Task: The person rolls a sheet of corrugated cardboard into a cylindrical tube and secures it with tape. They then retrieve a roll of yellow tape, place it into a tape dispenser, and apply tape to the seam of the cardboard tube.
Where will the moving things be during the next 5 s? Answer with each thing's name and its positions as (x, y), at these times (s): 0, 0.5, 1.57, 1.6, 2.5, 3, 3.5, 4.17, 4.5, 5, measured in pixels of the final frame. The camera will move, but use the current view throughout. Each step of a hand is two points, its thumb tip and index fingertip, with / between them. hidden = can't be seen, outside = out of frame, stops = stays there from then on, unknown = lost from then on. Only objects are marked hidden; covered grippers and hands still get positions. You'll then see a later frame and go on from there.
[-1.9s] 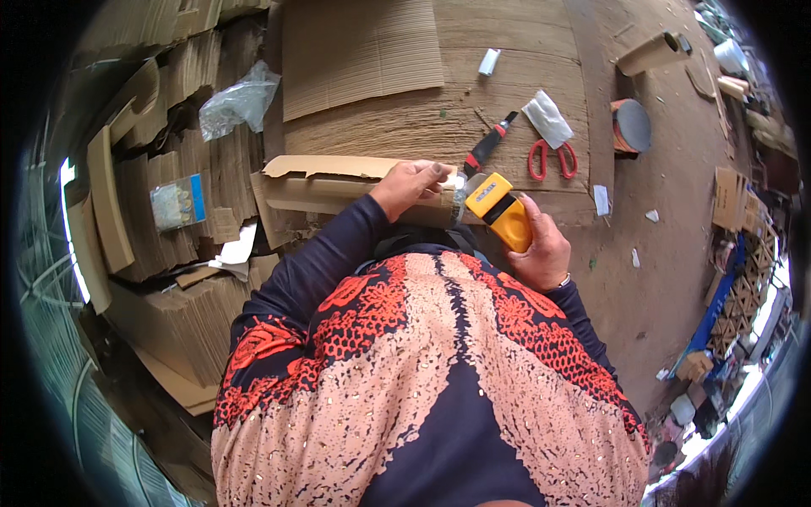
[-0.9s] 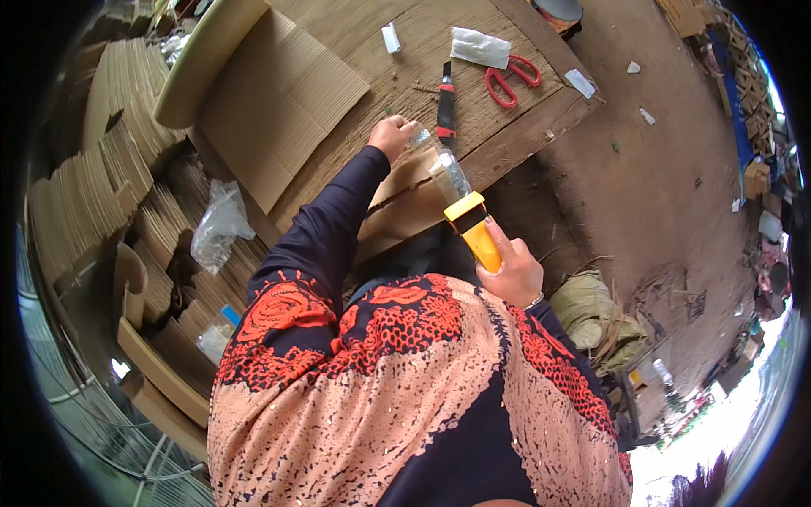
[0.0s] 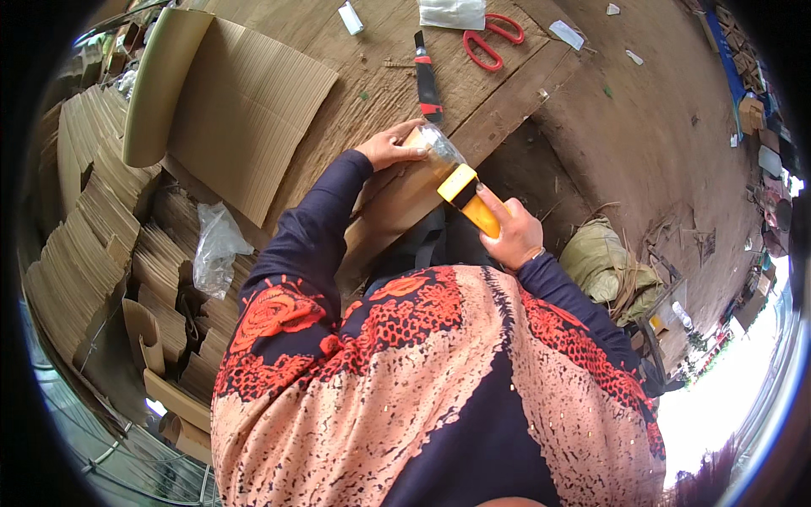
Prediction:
rolled cardboard tube: (387, 209) (394, 218) (343, 185) (345, 188) (360, 195) (359, 196) (338, 178) (324, 175) (313, 158) (319, 167)
yellow tape dispenser with tape roll: (470, 200) (472, 184) (393, 119) (394, 120) (451, 160) (390, 137) (428, 139) (374, 128) (349, 115) (338, 110)
left hand: (423, 154)/(428, 123) (439, 176)/(408, 112) (386, 137)/(348, 79) (385, 136)/(347, 79) (377, 136)/(378, 102) (384, 145)/(349, 101) (349, 133)/(331, 94) (342, 129)/(317, 94) (321, 115)/(317, 90) (328, 124)/(310, 89)
right hand: (484, 231)/(479, 189) (493, 217)/(484, 176) (417, 152)/(405, 109) (420, 153)/(408, 107) (466, 186)/(456, 147) (420, 168)/(404, 126) (449, 163)/(432, 130) (393, 151)/(378, 117) (373, 137)/(357, 102) (360, 131)/(342, 98)

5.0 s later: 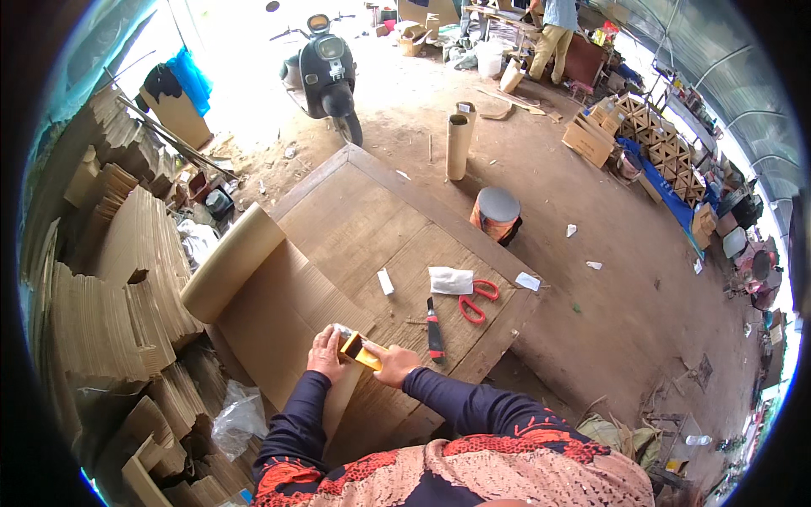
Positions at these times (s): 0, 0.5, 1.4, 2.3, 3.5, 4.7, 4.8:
rolled cardboard tube: (337, 393) (342, 390) (326, 378) (378, 418) (335, 385) (386, 413) (379, 412)
yellow tape dispenser with tape roll: (362, 352) (367, 351) (381, 350) (425, 388) (404, 365) (475, 404) (457, 401)
left hand: (349, 362)/(339, 331) (356, 357)/(334, 331) (336, 346)/(321, 319) (398, 391)/(388, 356) (349, 364)/(336, 324) (407, 393)/(392, 354) (398, 389)/(386, 350)
right hand: (377, 370)/(366, 344) (381, 369)/(368, 343) (396, 361)/(382, 339) (447, 407)/(435, 379) (420, 379)/(407, 358) (493, 421)/(481, 396) (474, 418)/(462, 395)

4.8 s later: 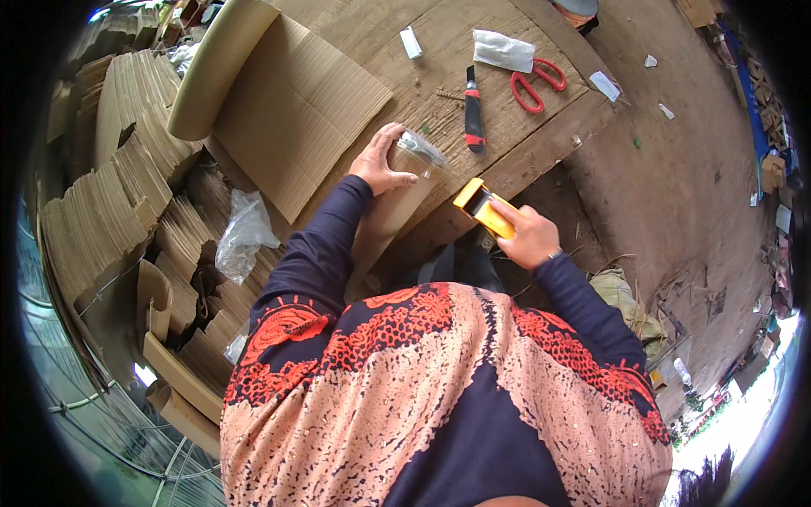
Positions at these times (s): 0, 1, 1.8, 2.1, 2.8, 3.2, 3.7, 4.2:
rolled cardboard tube: (387, 209) (342, 176) (389, 222) (378, 225) (375, 222) (369, 216) (368, 211) (359, 196)
yellow tape dispenser with tape roll: (485, 209) (446, 169) (509, 185) (516, 162) (492, 176) (489, 167) (484, 153) (485, 161)
left hand: (414, 180)/(403, 127) (367, 146)/(342, 96) (421, 201)/(389, 156) (442, 228)/(420, 171) (439, 225)/(416, 169) (445, 218)/(414, 170) (455, 202)/(429, 145) (438, 175)/(419, 120)
right hand: (501, 237)/(493, 202) (466, 191)/(450, 156) (525, 201)/(515, 157) (532, 174)/(518, 137) (517, 175)/(494, 167) (514, 180)/(488, 166) (498, 158)/(474, 135) (490, 164)/(482, 137)

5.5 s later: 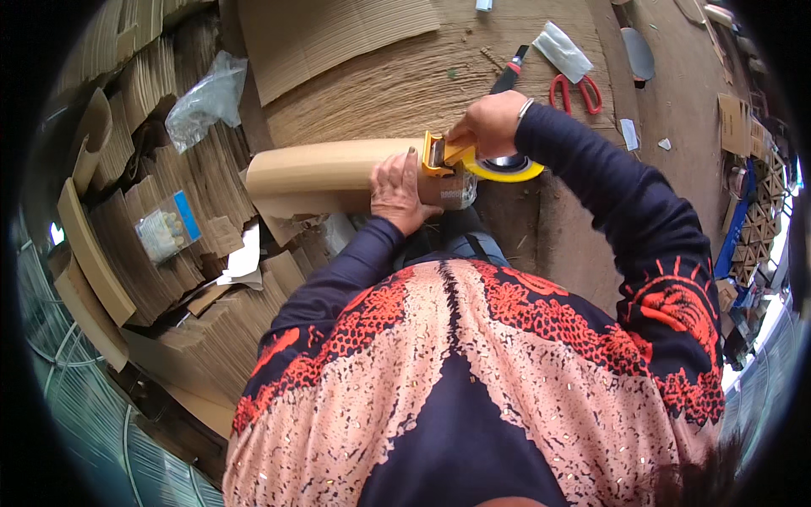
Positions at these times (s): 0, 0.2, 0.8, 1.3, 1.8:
rolled cardboard tube: (357, 177) (357, 180) (369, 150) (375, 134) (353, 120)
yellow tape dispenser with tape roll: (471, 158) (510, 167) (504, 155) (445, 234) (475, 239)
left hand: (439, 211)/(412, 148) (437, 212)/(415, 150) (446, 175)/(459, 107) (446, 150)/(458, 94) (446, 123)/(445, 64)
right hand: (487, 153)/(457, 138) (521, 163)/(495, 148) (508, 161)/(501, 131) (451, 239)/(444, 210) (473, 246)/(477, 218)

